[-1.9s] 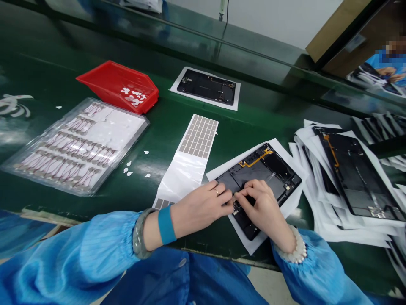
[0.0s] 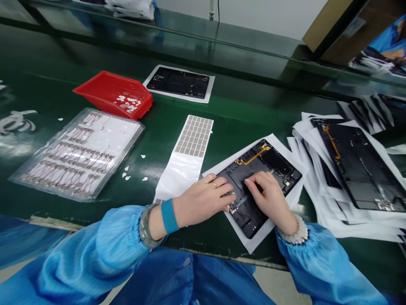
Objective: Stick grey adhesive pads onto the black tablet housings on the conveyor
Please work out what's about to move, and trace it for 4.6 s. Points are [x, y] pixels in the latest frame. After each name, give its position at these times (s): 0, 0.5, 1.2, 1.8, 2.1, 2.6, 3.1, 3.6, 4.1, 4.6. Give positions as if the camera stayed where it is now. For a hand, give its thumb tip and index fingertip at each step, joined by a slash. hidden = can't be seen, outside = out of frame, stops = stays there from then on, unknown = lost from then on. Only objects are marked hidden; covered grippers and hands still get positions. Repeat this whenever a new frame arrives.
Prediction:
small component with white tab: hidden hidden hidden [91, 162] [88, 162] [132, 166] [220, 207] [298, 189] hidden hidden
left hand: [228, 208]/[231, 197] [136, 165]/[143, 167] [99, 118]/[99, 116] [76, 165]/[92, 162] [79, 161]/[95, 161] [120, 167]/[134, 163] [219, 212]/[216, 215] [233, 224]/[235, 222] [230, 221]/[234, 221] [228, 221]/[235, 221]
right hand: [245, 180]/[247, 187] [248, 186]/[248, 185] [178, 172]/[193, 176] [99, 170]/[102, 180] [93, 165]/[98, 178] [125, 169]/[139, 177] [222, 211]/[219, 210] [298, 189]/[298, 195] [291, 184]/[287, 188] [286, 181]/[288, 178]

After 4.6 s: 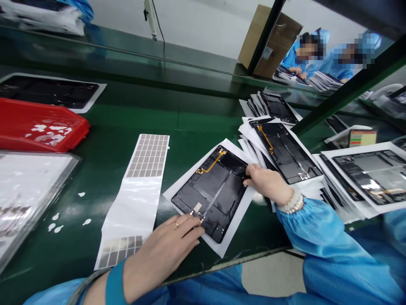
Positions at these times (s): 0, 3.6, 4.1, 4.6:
stack of black housings with white sheets: [273, 108] [235, 101] [328, 96] [305, 158]
left hand: [196, 236]/[205, 233] [221, 93]/[230, 101] [327, 99]/[321, 102] [300, 194]/[299, 196]
right hand: [246, 179]/[248, 175] [243, 94]/[239, 105] [362, 117]/[361, 94] [332, 139]/[330, 145]

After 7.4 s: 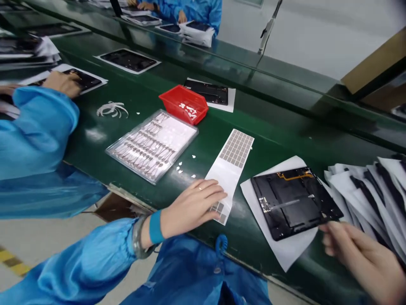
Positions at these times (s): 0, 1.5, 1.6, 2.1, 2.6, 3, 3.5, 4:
left hand: [220, 216]/[225, 200] [262, 204]/[259, 211] [267, 206]/[263, 212] [258, 201]/[260, 202] [258, 200]/[261, 200] [257, 200]/[262, 199] [258, 200]/[264, 201] [261, 209]/[264, 200]
right hand: [324, 226]/[321, 234] [274, 203]/[270, 204] [276, 205]/[275, 209] [271, 196]/[270, 203] [270, 196]/[270, 203] [270, 196]/[270, 202] [273, 195]/[274, 202] [280, 190]/[280, 196]

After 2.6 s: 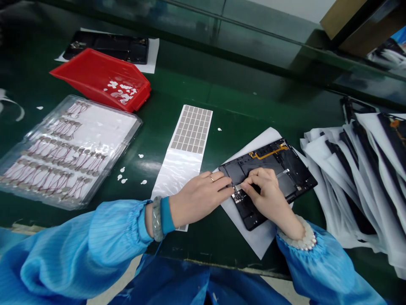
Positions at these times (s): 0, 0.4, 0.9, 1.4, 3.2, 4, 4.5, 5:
small component with white tab: hidden hidden hidden hidden hidden [70, 134] [73, 146] [91, 143]
left hand: [227, 193]/[232, 191] [227, 192]/[234, 189] [228, 192]/[236, 190] [233, 200]/[236, 189] [81, 109]/[75, 105] [66, 132]/[83, 144] [71, 148]/[86, 144] [52, 137]/[69, 125]
right hand: [242, 183]/[243, 190] [242, 183]/[243, 190] [245, 182]/[247, 189] [253, 173]/[254, 179] [226, 179]/[231, 176] [54, 117]/[60, 127] [71, 150]/[71, 156] [94, 148]/[98, 152]

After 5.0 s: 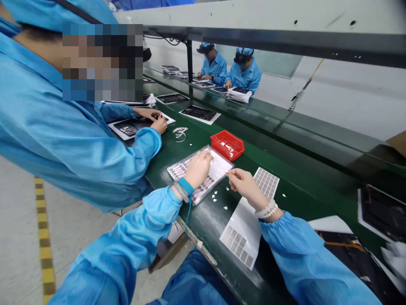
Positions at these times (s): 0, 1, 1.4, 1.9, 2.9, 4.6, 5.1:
black tablet housing on white sheet: [384, 212] [384, 212] [384, 212] [384, 212] [384, 212] [324, 176] [355, 247]
small component with white tab: [227, 174] outside outside hidden hidden hidden hidden
left hand: [212, 165]/[217, 162] outside/[311, 302] [299, 304]/[308, 304] [296, 303]/[307, 304] [299, 304]/[304, 304] unknown
right hand: [227, 177]/[226, 179] outside outside outside [373, 275]/[369, 274] [342, 172]/[347, 175] [387, 279]/[378, 265]

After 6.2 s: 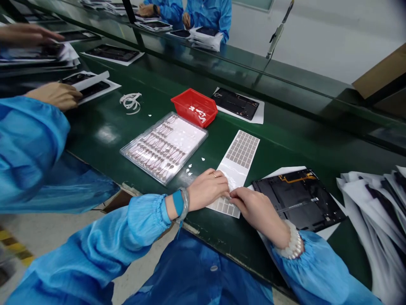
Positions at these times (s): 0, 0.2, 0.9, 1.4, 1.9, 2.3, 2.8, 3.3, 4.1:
white backing sheet of grey adhesive pads: [233, 173] [233, 170] [228, 167] stops
grey adhesive pad: hidden hidden hidden [228, 196] [228, 197] [232, 198] [279, 196] [268, 202] [270, 201]
left hand: [231, 193]/[225, 194] [227, 186]/[223, 170] [220, 184]/[224, 177] [228, 193]/[223, 194] [230, 193]/[222, 196] [234, 193]/[224, 194] [247, 204]/[241, 195] [257, 204]/[262, 204] [258, 206]/[269, 204]
right hand: [233, 199]/[230, 200] [237, 193]/[234, 195] [239, 192]/[233, 185] [233, 197]/[231, 200] [235, 197]/[234, 201] [237, 199]/[236, 197] [282, 196]/[284, 204] [273, 199]/[273, 206] [275, 198]/[275, 205]

